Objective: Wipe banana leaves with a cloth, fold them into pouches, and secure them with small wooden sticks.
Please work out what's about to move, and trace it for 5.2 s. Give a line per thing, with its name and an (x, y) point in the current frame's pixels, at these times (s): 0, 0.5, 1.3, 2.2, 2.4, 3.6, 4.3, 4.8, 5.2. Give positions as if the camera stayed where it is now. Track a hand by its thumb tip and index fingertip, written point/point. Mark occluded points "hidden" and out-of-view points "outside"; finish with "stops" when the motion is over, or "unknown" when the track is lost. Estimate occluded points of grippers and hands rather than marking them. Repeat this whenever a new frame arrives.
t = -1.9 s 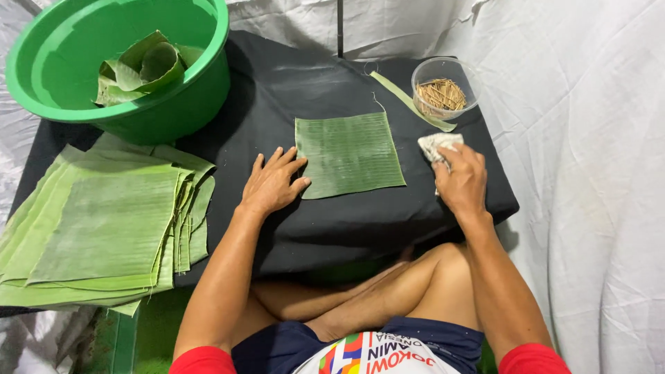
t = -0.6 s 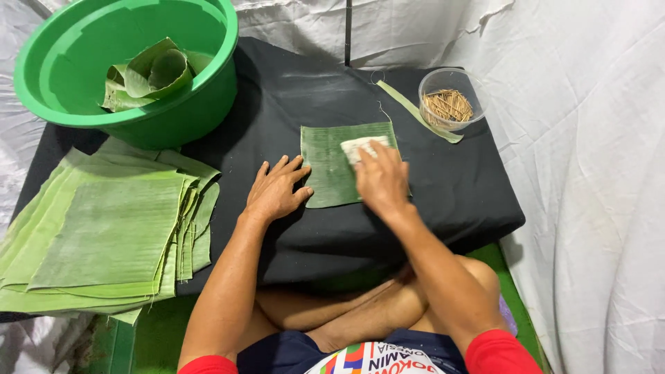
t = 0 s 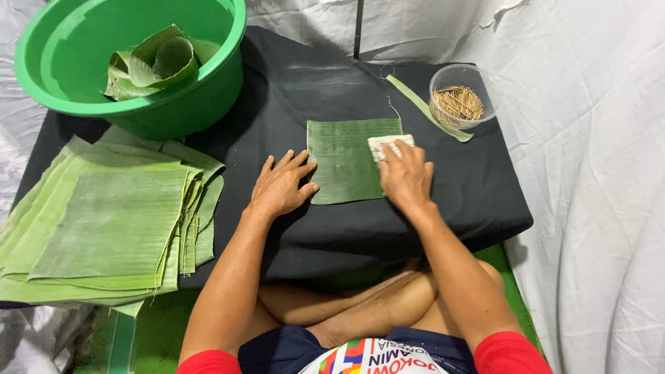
white checked cloth: (392, 149) (336, 147) (324, 132) (382, 117) (378, 121) (346, 145) (330, 167) (348, 167) (379, 162)
left hand: (314, 187)/(314, 164) (313, 187)/(313, 163) (314, 189)/(313, 165) (315, 189)/(314, 164) (315, 191)/(315, 166) (315, 190)/(305, 146) (306, 194)/(305, 147) (306, 194)/(314, 159) (306, 195)/(317, 164)
right hand: (383, 164)/(385, 151) (329, 165)/(329, 148) (320, 148)/(319, 134) (372, 131)/(375, 117) (366, 133)/(370, 121) (337, 163)/(339, 147) (319, 192)/(320, 172) (344, 187)/(342, 171) (370, 179)/(372, 165)

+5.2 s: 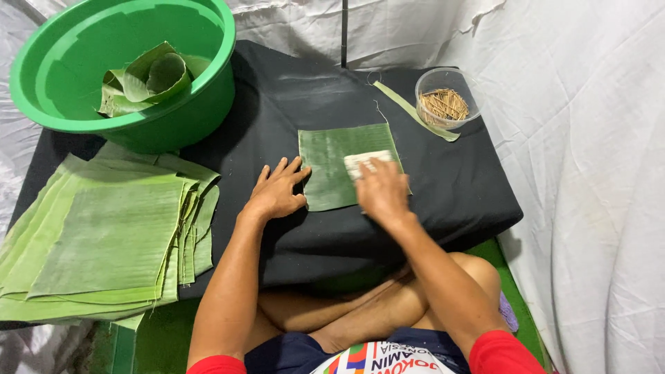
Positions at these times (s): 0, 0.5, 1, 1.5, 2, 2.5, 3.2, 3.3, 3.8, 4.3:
white checked cloth: (368, 164) (384, 150) (346, 141) (311, 141) (382, 130) (423, 146) (443, 146) stops
square banana leaf piece: (351, 166) (351, 166) (351, 166) (351, 166) (351, 166) (351, 166) (350, 166) (350, 166) (346, 140) (348, 132)
left hand: (299, 200)/(308, 169) (297, 200)/(307, 169) (297, 200)/(306, 170) (298, 201)/(306, 170) (297, 200)/(306, 169) (299, 199)/(307, 168) (306, 148)/(296, 131) (306, 146)/(294, 127) (297, 113)/(295, 108) (299, 163)/(301, 154)
right hand: (360, 181)/(361, 168) (374, 166)/(377, 151) (343, 157)/(342, 145) (311, 158)/(308, 146) (378, 146)/(378, 132) (416, 165)/(416, 151) (383, 136)/(384, 118) (382, 134)/(383, 117) (389, 110)/(385, 98) (411, 156)/(403, 153)

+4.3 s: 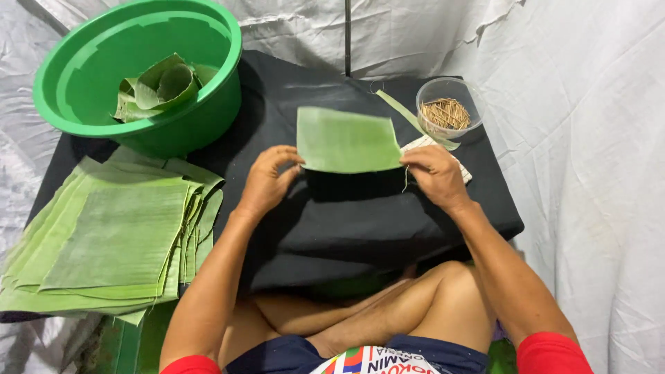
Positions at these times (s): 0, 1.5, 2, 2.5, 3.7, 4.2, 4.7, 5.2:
white checked cloth: (436, 156) (336, 173) (328, 175) (376, 159) (354, 137) (303, 140) (344, 123) (333, 134)
square banana leaf piece: (348, 141) (350, 165) stops
left hand: (300, 170)/(302, 161) (308, 201)/(304, 188) stops
right hand: (410, 166)/(401, 163) (340, 192)/(336, 177) (328, 192)/(328, 177) (374, 176)/(376, 160) (353, 154)/(355, 141) (304, 161)/(305, 146) (342, 142)/(345, 127) (334, 152)/(335, 137)

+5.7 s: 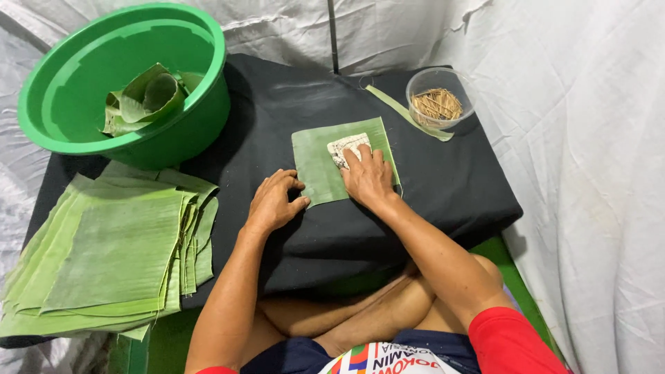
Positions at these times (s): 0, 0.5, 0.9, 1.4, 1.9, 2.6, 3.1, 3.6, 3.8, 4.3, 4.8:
white checked cloth: (349, 151) (372, 175) (438, 153) (444, 165) (444, 165) (422, 156) (356, 171) (337, 181) (378, 167) (327, 163) (419, 145)
square banana leaf piece: (343, 160) (343, 160) (343, 160) (345, 157) (348, 174) (347, 187) stops
left hand: (308, 203)/(303, 188) (307, 204)/(304, 189) (318, 215)/(309, 188) (307, 189)/(307, 187) (287, 165)/(288, 164) (298, 170)/(281, 146) (302, 176)/(304, 162) (298, 179)/(300, 167) (297, 179)/(300, 166) (301, 182)/(300, 166) (311, 191)/(308, 173)
right hand: (345, 171)/(347, 152) (369, 191)/(365, 174) (415, 173)/(420, 154) (369, 192)/(375, 166) (406, 161)/(404, 159) (406, 157)/(412, 135) (356, 186)/(357, 168) (332, 199)/(338, 179) (370, 182)/(379, 165) (326, 175)/(325, 162) (416, 160)/(418, 146)

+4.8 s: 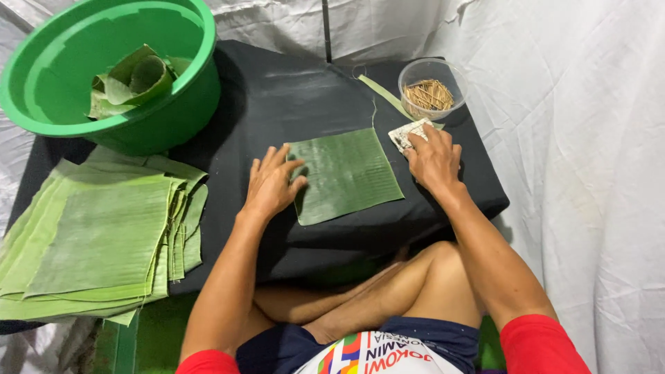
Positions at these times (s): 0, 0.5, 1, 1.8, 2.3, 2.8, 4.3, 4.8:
white checked cloth: (412, 137) (428, 147) (428, 147) (420, 150) (407, 139) (366, 144) (429, 140) (429, 141)
square banana leaf piece: (342, 175) (342, 173) (335, 170) (335, 166) (337, 166) (342, 163) (360, 157) (348, 161)
left hand: (304, 181)/(302, 163) (316, 228)/(314, 209) (297, 196)/(304, 189) (291, 155)/(281, 134) (288, 156)/(283, 133) (290, 161)/(289, 133) (413, 193)/(407, 181) (379, 227)/(374, 198)
right hand: (409, 153)/(412, 138) (388, 207)/(388, 187) (397, 193)/(391, 189) (394, 133)/(398, 118) (409, 152)/(406, 139) (372, 160)/(366, 149) (418, 159)/(426, 140) (409, 159)/(411, 142)

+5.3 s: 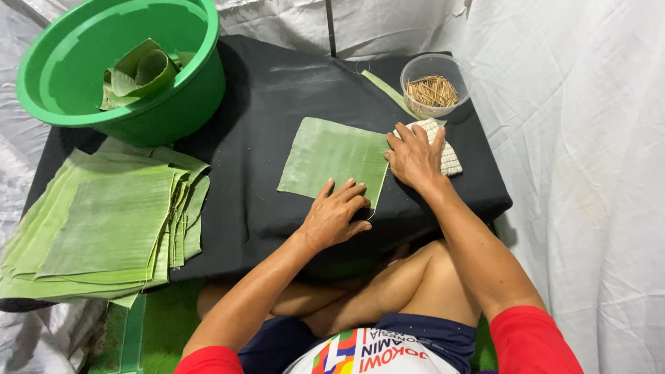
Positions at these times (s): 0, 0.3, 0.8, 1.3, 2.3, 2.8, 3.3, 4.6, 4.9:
white checked cloth: (432, 145) (432, 145) (432, 145) (432, 145) (415, 144) (316, 161) (344, 144) (358, 104) (392, 117)
left hand: (368, 228)/(367, 202) (370, 222)/(370, 200) (369, 223)/(364, 204) (342, 215)/(345, 212) (295, 191)/(288, 164) (302, 189)/(289, 157) (301, 191)/(296, 164) stops
right hand: (389, 153)/(389, 137) (384, 154)/(391, 137) (386, 154)/(394, 151) (392, 181)/(401, 163) (421, 161)/(419, 143) (315, 183)/(310, 162) (349, 160)/(347, 146) (359, 121)/(353, 110) (392, 131)/(385, 123)

